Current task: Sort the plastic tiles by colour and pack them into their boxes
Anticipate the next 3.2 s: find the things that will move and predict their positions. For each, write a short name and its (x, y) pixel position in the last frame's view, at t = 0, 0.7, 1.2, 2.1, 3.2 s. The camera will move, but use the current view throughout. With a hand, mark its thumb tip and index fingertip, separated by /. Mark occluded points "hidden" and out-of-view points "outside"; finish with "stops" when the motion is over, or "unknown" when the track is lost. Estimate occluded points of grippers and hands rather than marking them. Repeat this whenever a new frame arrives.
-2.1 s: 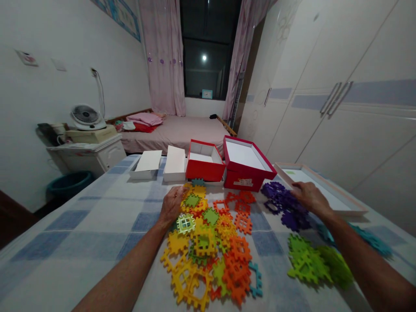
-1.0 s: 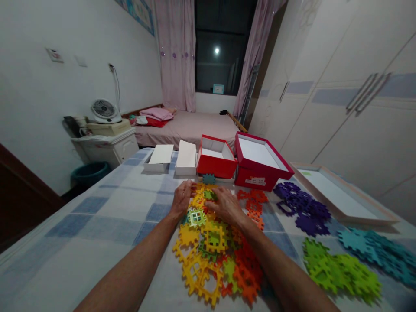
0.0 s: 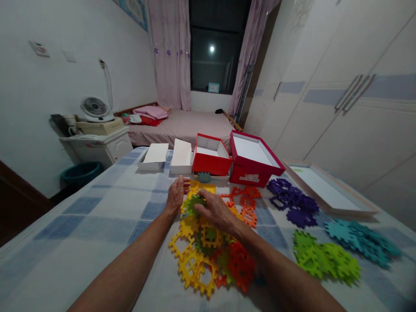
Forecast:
solid green tile: (194, 205) (345, 277) (342, 287) stops
green window tile: (189, 211) (331, 257) hidden hidden hidden
bunch of green tiles: (209, 235) (209, 235) (209, 235) (216, 227) (212, 231)
right hand: (195, 205)/(195, 201) (342, 270)/(334, 255) (265, 246)/(260, 227) (217, 237)/(205, 224) (217, 234)/(212, 227)

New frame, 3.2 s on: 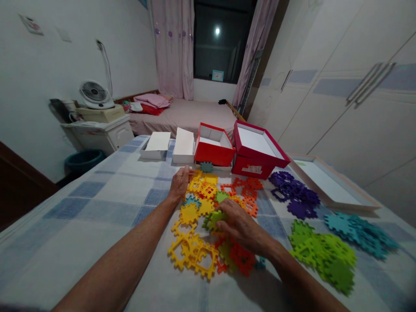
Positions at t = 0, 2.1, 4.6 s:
bunch of green tiles: (215, 218) (367, 269) hidden
orange lattice tile: hidden (237, 250) (378, 274)
right hand: (220, 221)/(215, 215) (385, 268)/(377, 258) (358, 255)/(370, 243)

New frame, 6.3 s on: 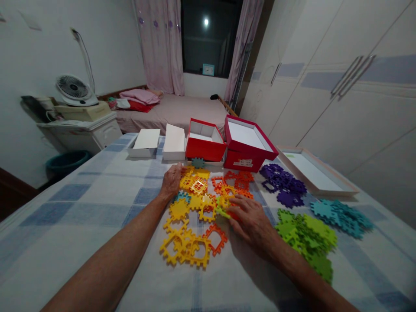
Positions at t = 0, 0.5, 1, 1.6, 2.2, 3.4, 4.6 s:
lime green tile: (223, 211) (224, 212) (223, 206) (229, 195) (226, 203) (225, 203) (237, 185)
right hand: (232, 219)/(226, 211) (228, 218)/(222, 199) (223, 218)/(221, 200) (226, 198)/(227, 196) (227, 213)/(221, 197) (225, 215)/(219, 197) (238, 177)/(240, 180)

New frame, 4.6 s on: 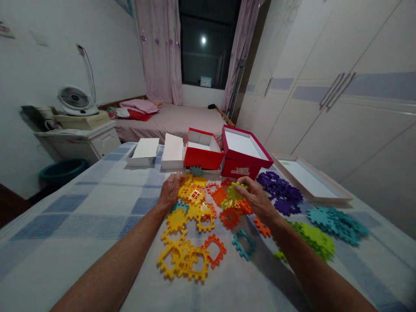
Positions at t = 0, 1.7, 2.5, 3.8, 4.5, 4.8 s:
lime green tile: (235, 193) (319, 238) (319, 238) hidden hidden hidden
lime green tile: hidden (213, 206) (343, 259) (344, 264) stops
teal frame tile: (244, 244) (244, 244) (244, 244) (297, 226) hidden hidden
right hand: (235, 187)/(237, 189) (214, 207)/(213, 205) (351, 255)/(344, 245) (296, 234)/(301, 220) (244, 215)/(239, 202) (199, 199)/(195, 187)

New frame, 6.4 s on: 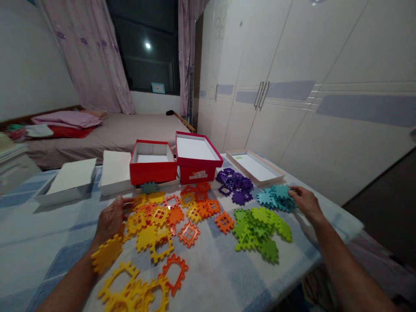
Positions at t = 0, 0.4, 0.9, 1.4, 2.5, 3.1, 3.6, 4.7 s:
orange frame tile: (174, 273) (174, 273) (174, 273) (174, 273) (174, 273) (174, 273) (179, 274) (210, 192)
yellow lattice tile: (194, 211) (194, 211) (194, 211) (193, 212) (182, 197) (196, 188) stops
right hand: (289, 190)/(287, 188) (260, 188)/(256, 184) (206, 211)/(200, 203) (193, 218)/(187, 207) (185, 196)/(183, 196) (165, 249)/(161, 245) (182, 267)/(184, 270) (206, 193)/(210, 183)

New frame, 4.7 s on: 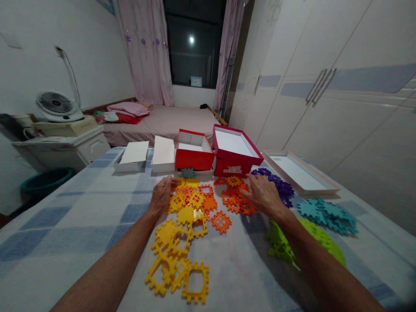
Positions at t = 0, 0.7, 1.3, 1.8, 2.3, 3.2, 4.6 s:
yellow lattice tile: (233, 181) (214, 188) hidden hidden hidden hidden hidden
orange window tile: (221, 222) (221, 222) (221, 222) (219, 215) (231, 196) hidden hidden
solid orange tile: (209, 204) (209, 204) (209, 204) (209, 204) (209, 204) (229, 177) (235, 178)
right hand: (243, 189)/(247, 180) (216, 196)/(218, 183) (200, 193)/(201, 193) (206, 218)/(209, 205) (227, 195)/(228, 184) (233, 173)/(231, 171) (194, 197)/(198, 195)

